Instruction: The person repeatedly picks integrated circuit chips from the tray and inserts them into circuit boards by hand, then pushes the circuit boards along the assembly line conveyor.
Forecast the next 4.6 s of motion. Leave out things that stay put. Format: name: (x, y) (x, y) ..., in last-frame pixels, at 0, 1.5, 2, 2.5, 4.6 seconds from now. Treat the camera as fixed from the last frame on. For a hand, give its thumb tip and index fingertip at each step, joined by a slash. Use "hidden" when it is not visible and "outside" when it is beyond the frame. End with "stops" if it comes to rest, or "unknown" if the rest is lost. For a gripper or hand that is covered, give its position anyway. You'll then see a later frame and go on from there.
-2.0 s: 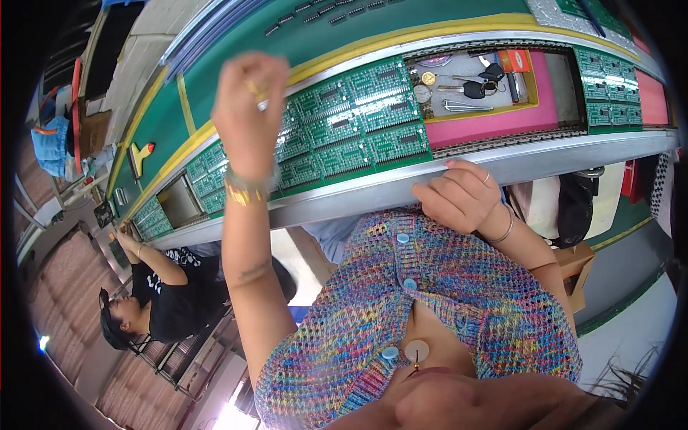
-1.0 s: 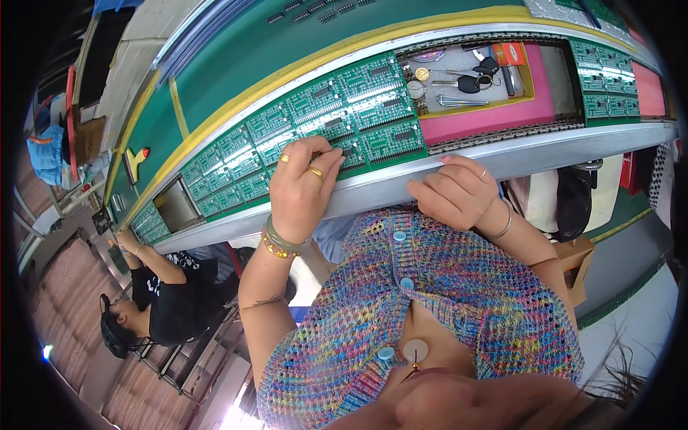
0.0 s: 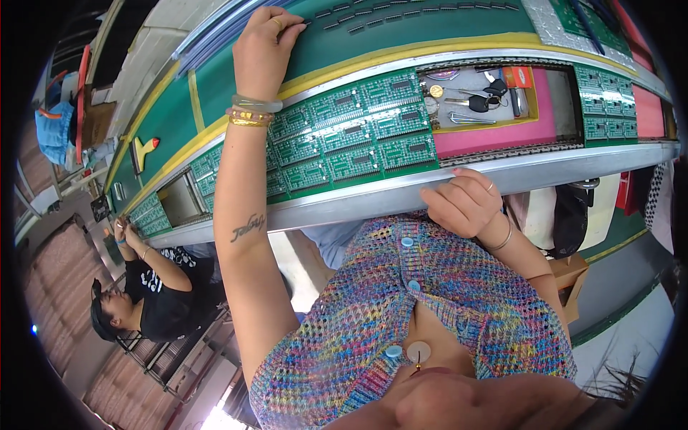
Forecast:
green circuit board panel: (344, 133) (344, 133) (367, 128) (408, 119) (408, 119)
black IC chip: (305, 24) (296, 116) (322, 107) (352, 98) (352, 98)
black IC chip: hidden hidden hidden (333, 25) (358, 127)
left hand: (301, 27)/(299, 19) (294, 124)/(291, 117) (316, 155)/(313, 114) (332, 28)/(327, 21) (354, 135)/(354, 130)

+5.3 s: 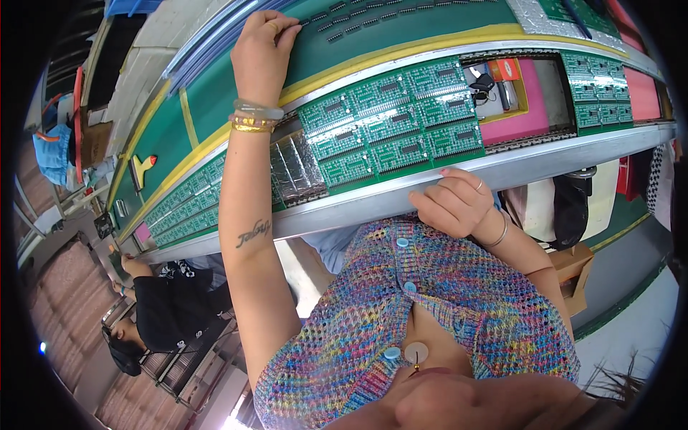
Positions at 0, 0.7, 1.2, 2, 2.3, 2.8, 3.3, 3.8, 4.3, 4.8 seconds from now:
green circuit board panel: (390, 123) (390, 123) (390, 123) (429, 103) (492, 93) stops
green circuit board panel: (217, 187) (217, 187) (217, 187) (239, 179) (259, 167) (322, 142) stops
black IC chip: (302, 24) (357, 160) (357, 163) (464, 133) stops
black IC chip: hidden hidden hidden hidden hidden hidden (354, 79) (360, 95) stops
left hand: (298, 29)/(293, 23) (350, 170)/(351, 161) (351, 173)/(352, 164) (242, 180)/(216, 170) (269, 169)/(238, 154) (323, 56)/(316, 44) (347, 83)/(342, 76) (355, 103)/(352, 93) (354, 104)/(351, 95) (315, 40)/(311, 31)

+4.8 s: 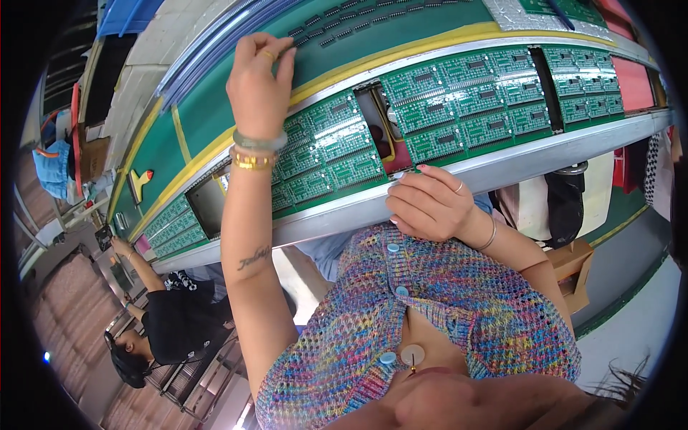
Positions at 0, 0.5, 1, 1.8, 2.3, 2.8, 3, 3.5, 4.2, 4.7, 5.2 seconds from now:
black IC chip: (297, 43) (346, 140) (351, 135) (394, 120) stops
black IC chip: hidden hidden hidden (296, 31) (362, 164) (364, 164) (363, 166) (361, 166) (405, 151) stops
black IC chip: hidden hidden hidden hidden hidden hidden hidden hidden (331, 42) (324, 111) (328, 113)
left hand: (297, 53)/(293, 45) (344, 145)/(341, 136) (350, 142)/(345, 139) (293, 36)/(288, 31) (358, 173)/(357, 165) (361, 171)/(360, 164) (359, 172)/(359, 166) (353, 183)/(359, 166) (326, 46)/(321, 34) (321, 119)/(317, 110) (325, 120)/(321, 114)

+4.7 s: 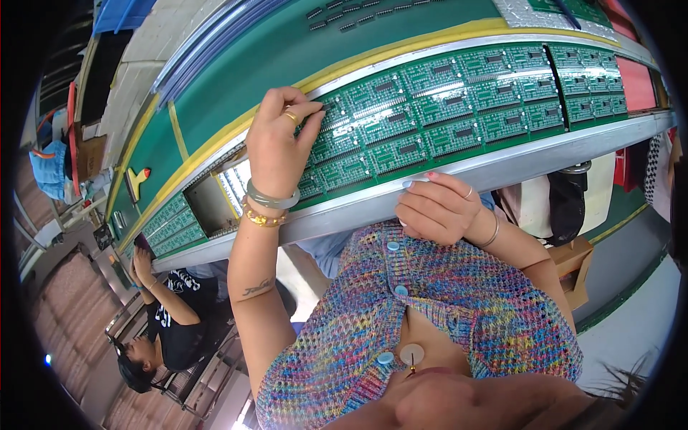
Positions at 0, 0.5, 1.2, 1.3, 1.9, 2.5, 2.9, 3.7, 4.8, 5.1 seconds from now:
green circuit board panel: (495, 94) (495, 94) (495, 94) (495, 94) (495, 94) (495, 94) (495, 94) (495, 94) (495, 94) (532, 87)
green circuit board panel: (333, 140) (333, 140) (333, 140) (333, 140) (333, 140) (333, 140) (333, 140) (333, 140) (333, 140) (387, 119)
black IC chip: (325, 107) (329, 109) (380, 87) (388, 84) stops
black IC chip: hidden hidden hidden hidden (338, 139) (342, 137) (401, 115) stops
black IC chip: hidden hidden hidden hidden hidden hidden hidden (351, 168) (352, 167) (386, 155)
left hand: (321, 116)/(317, 107) (325, 117)/(321, 110) (325, 96)/(323, 87) (319, 47)/(314, 42) (334, 147)/(331, 140) (339, 145)/(335, 139) (317, 63)/(313, 54) (347, 177)/(344, 169) (347, 211)/(349, 168) (392, 185)/(408, 140)

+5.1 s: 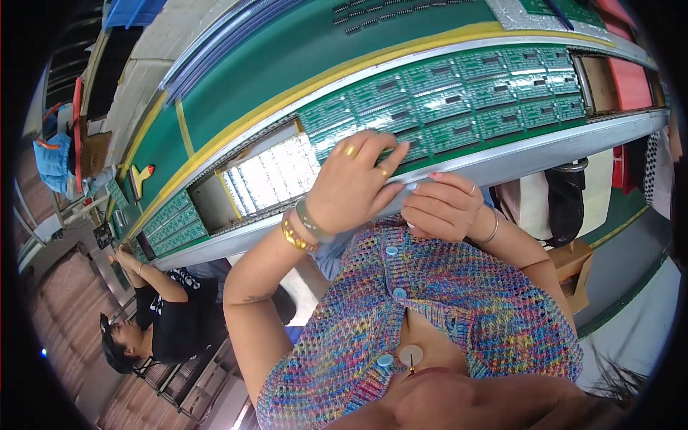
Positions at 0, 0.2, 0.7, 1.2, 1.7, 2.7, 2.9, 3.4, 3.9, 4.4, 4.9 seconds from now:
black IC chip: (386, 155) (413, 145) stops
black IC chip: hidden hidden (338, 66) (335, 107) stops
black IC chip: hidden hidden hidden hidden hidden hidden hidden (365, 24) (360, 141) (359, 165) (359, 165)
left hand: (392, 185)/(407, 141) (353, 48)/(350, 35) (331, 77)/(325, 70) (331, 114)/(326, 109) (328, 44)/(323, 38) (341, 145)/(339, 139) (342, 147)/(343, 140) (359, 26)/(354, 20) (354, 145)/(352, 136) (353, 172)/(354, 162) (353, 173)/(353, 164)

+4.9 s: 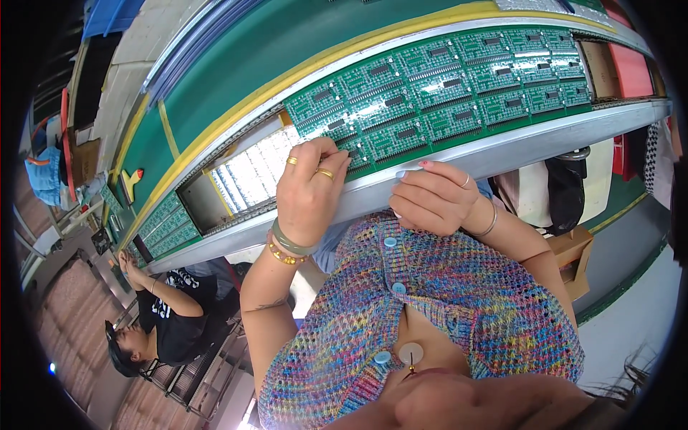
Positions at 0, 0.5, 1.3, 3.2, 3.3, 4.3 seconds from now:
green circuit board panel: (383, 106) (383, 106) (382, 100) (587, 66) stops
black IC chip: hidden hidden hidden (338, 12) (347, 22) (387, 72)
left hand: (345, 163)/(344, 154) (345, 162)/(344, 153) (321, 159)/(341, 133) (337, 20)/(333, 12) (343, 28)/(339, 19) (383, 77)/(381, 70)
right hand: (400, 207)/(399, 195) (399, 218)/(395, 197) (343, 229)/(326, 209) (443, 170)/(446, 137) (450, 161)/(457, 121) unknown

